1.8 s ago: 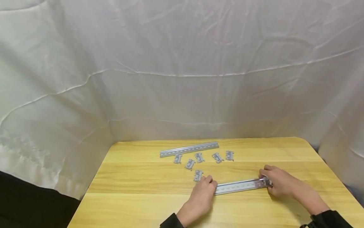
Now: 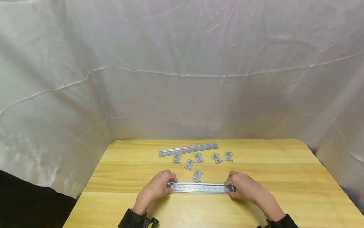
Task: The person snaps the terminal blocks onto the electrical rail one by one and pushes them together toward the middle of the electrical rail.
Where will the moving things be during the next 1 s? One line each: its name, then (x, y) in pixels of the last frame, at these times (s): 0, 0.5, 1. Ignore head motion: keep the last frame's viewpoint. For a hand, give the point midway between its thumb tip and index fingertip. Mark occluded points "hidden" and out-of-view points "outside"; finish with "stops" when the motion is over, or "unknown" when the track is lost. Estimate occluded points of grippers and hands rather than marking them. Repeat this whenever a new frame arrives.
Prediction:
right hand: (228, 190) (227, 185) (226, 182)

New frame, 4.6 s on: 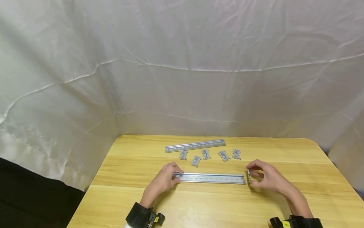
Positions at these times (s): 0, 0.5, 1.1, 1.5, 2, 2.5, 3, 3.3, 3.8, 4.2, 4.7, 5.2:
gray terminal block: (249, 177) (248, 178) (246, 178) (245, 178) (240, 178) (237, 177) (235, 178) (234, 177) (229, 177) (223, 177) (215, 177) (207, 176)
right hand: (250, 176) (248, 178) (247, 178) (245, 178) (241, 178) (237, 178) (236, 177) (235, 178) (230, 178) (224, 178) (216, 177) (208, 176)

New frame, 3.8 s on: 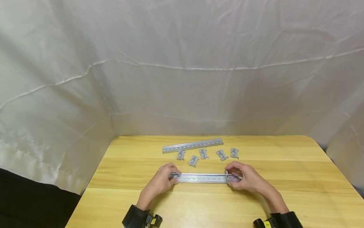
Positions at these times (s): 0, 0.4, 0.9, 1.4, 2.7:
gray terminal block: (227, 177) (221, 177) (213, 177) (205, 177) (201, 177)
right hand: (228, 178) (222, 178) (214, 177) (205, 176) (203, 172)

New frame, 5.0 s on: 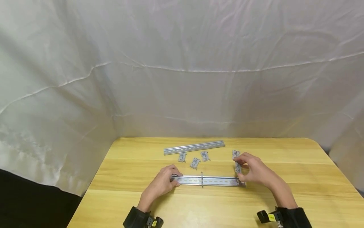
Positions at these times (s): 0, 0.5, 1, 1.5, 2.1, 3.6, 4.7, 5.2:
gray terminal block: (238, 167) (247, 176) (248, 179) (246, 180) (243, 180) (228, 179) (216, 179) (210, 179)
right hand: (237, 168) (248, 175) (248, 179) (248, 180) (245, 181) (229, 180) (217, 179) (211, 179)

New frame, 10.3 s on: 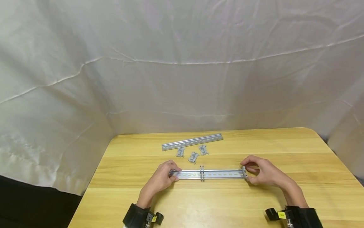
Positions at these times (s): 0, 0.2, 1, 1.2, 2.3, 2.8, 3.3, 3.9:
gray terminal block: (244, 173) (242, 173) (230, 172) (227, 173) (209, 173) (205, 173) stops
right hand: (245, 173) (243, 173) (230, 173) (228, 173) (211, 173) (206, 173) (205, 173) (208, 169)

